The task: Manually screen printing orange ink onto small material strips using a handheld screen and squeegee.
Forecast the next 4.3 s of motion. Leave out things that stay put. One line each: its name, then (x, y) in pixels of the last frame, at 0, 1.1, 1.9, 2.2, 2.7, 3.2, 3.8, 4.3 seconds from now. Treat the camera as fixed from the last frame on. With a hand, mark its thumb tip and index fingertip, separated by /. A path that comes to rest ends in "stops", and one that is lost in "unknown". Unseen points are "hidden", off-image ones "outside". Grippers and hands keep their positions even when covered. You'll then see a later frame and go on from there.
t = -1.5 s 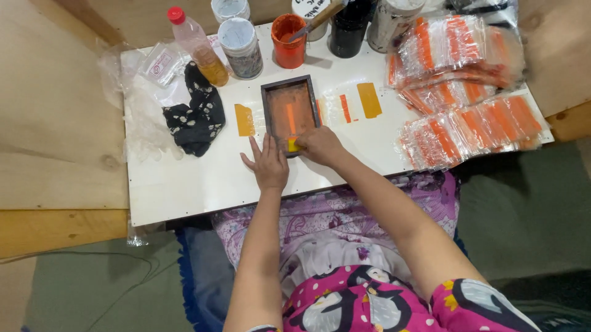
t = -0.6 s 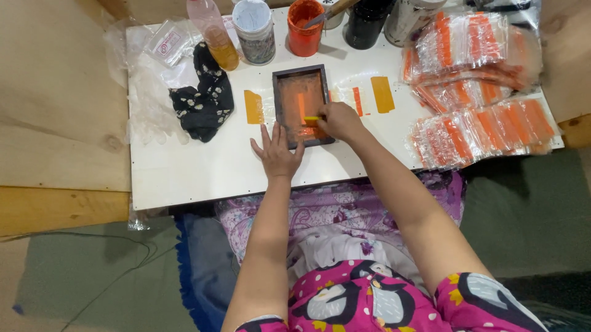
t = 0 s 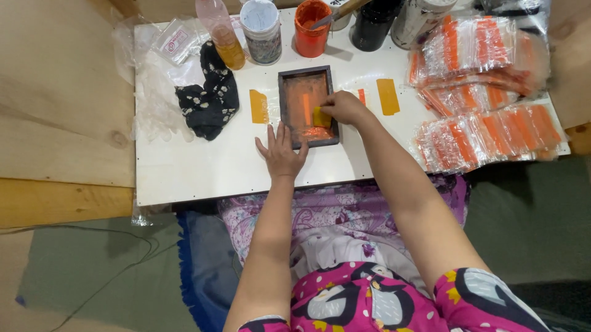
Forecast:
small yellow squeegee: (321, 116) (316, 97) (306, 102) (307, 102) (303, 107) (305, 117) (301, 98) (306, 124)
left hand: (303, 142)/(288, 128) (304, 142)/(289, 128) (302, 140)/(289, 128) (287, 112)/(282, 101) (280, 108)/(279, 96) stops
right hand: (323, 110)/(323, 108) (318, 96)/(317, 93) (314, 106)/(313, 105) (318, 107)/(316, 106) (311, 115)/(311, 113) (311, 121)/(309, 119) (310, 98)/(309, 101) (311, 132)/(310, 130)

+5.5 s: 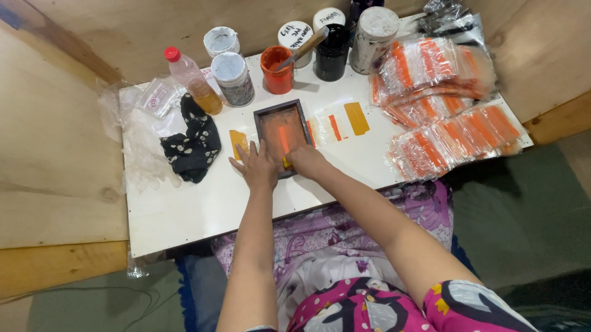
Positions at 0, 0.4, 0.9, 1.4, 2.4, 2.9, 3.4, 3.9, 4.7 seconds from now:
small yellow squeegee: (288, 161) (288, 153) (277, 118) (283, 151) (283, 143) (286, 161) (291, 129) (278, 121) (280, 125)
left hand: (265, 154)/(263, 142) (264, 155)/(263, 142) (263, 153)/(263, 141) (264, 155)/(264, 142) (264, 155)/(263, 143) (263, 156)/(262, 142) (262, 138)/(260, 129) (259, 137)/(258, 124) (262, 137)/(260, 124)
right hand: (295, 163)/(294, 167) (294, 154)/(292, 153) (284, 119)/(279, 121) (292, 155)/(290, 154) (291, 155)/(290, 148) (293, 164)/(291, 162) (294, 128)/(292, 124) (284, 122)/(279, 121) (287, 127)/(285, 126)

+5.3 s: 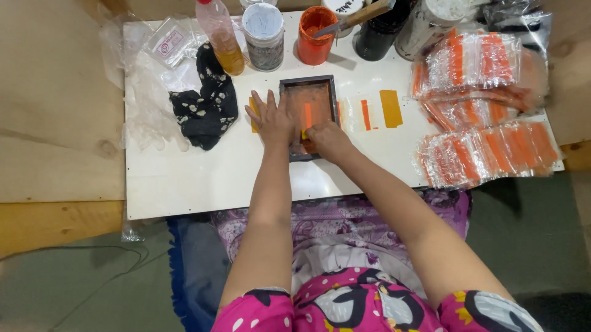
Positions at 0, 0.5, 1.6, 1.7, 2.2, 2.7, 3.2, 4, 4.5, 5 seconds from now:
small dark-framed printing screen: (310, 118) (310, 118) (311, 118) (311, 118) (310, 113) (287, 115) (248, 115) (290, 122) stops
small yellow squeegee: (306, 134) (313, 151) (314, 151) (314, 151) (310, 149) (287, 151) (256, 153) (293, 157) stops
left hand: (285, 111)/(284, 95) (277, 115)/(267, 103) (292, 129)/(281, 122) (291, 128)/(282, 123) (289, 127)/(282, 127) (265, 130)/(257, 126) (228, 131)/(218, 125) (269, 132)/(261, 129) stops
right hand: (315, 138)/(310, 137) (319, 157)/(314, 150) (350, 138)/(354, 127) (351, 137)/(354, 126) (353, 138)/(355, 127) (353, 137)/(356, 126) (355, 137)/(360, 125) stops

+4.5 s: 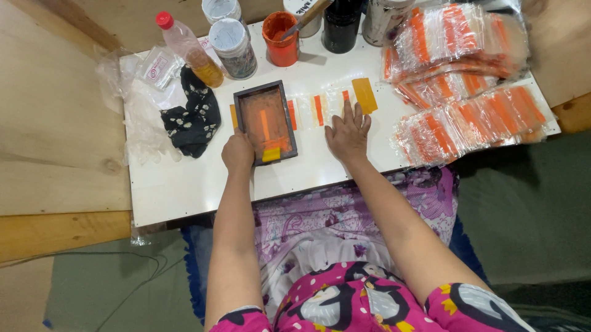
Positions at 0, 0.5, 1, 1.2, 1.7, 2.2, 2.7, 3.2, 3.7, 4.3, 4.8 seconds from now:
small yellow squeegee: (272, 155) (271, 155) (271, 155) (271, 155) (267, 155) (271, 136) (266, 128) (257, 111) (266, 134) (260, 108) (262, 128)
left hand: (245, 135)/(239, 135) (245, 136)/(239, 133) (243, 131)/(235, 127) (250, 130)/(242, 122) (248, 129)/(242, 118) stops
right hand: (328, 128)/(334, 121) (328, 128)/(334, 121) (329, 127)/(336, 116) (316, 132)/(321, 122) (271, 161)/(274, 156) (277, 136)/(279, 136) (272, 129)/(275, 126) (267, 108)/(264, 109) (275, 136)/(273, 139) (267, 108)/(268, 111) (271, 133)/(272, 133)

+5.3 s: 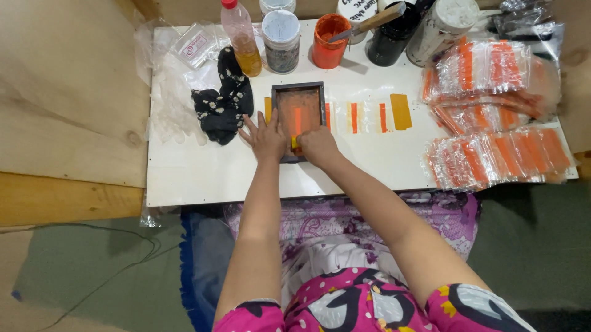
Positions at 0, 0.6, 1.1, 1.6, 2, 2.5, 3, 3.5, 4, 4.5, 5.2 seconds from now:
small yellow squeegee: (295, 143) (298, 146) (301, 105) (295, 135) (298, 110) (295, 114) (295, 139) (301, 111) (294, 129) (292, 98) (294, 131)
right hand: (307, 145)/(306, 148) (304, 151)/(304, 151) (305, 110)/(302, 107) (300, 143)/(300, 142) (307, 114)/(308, 115) (301, 116)/(303, 121) (306, 142)/(305, 147) (304, 111)/(304, 107) (304, 133)/(300, 133) (304, 99)/(302, 104) (306, 132)/(304, 136)

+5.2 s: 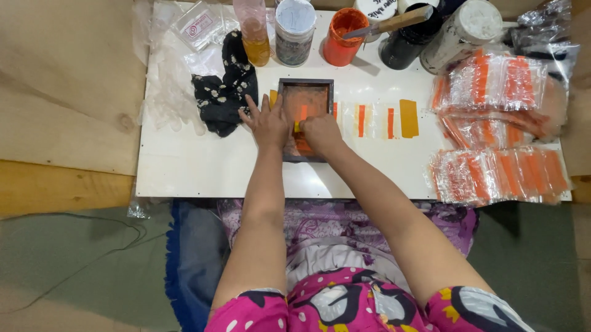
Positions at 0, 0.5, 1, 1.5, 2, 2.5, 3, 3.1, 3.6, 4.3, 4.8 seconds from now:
small yellow squeegee: (298, 127) (298, 136) (302, 96) (298, 135) (302, 101) (298, 128) (302, 120) (305, 103) (298, 118) (303, 98) (300, 124)
right hand: (310, 130)/(308, 134) (306, 144)/(302, 138) (312, 100)/(308, 102) (312, 141)/(304, 138) (311, 105)/(311, 108) (311, 134)/(309, 137) (308, 130)/(305, 123) (309, 111)/(308, 107) (309, 122)/(307, 123) (308, 98)/(303, 95) (312, 132)/(310, 131)

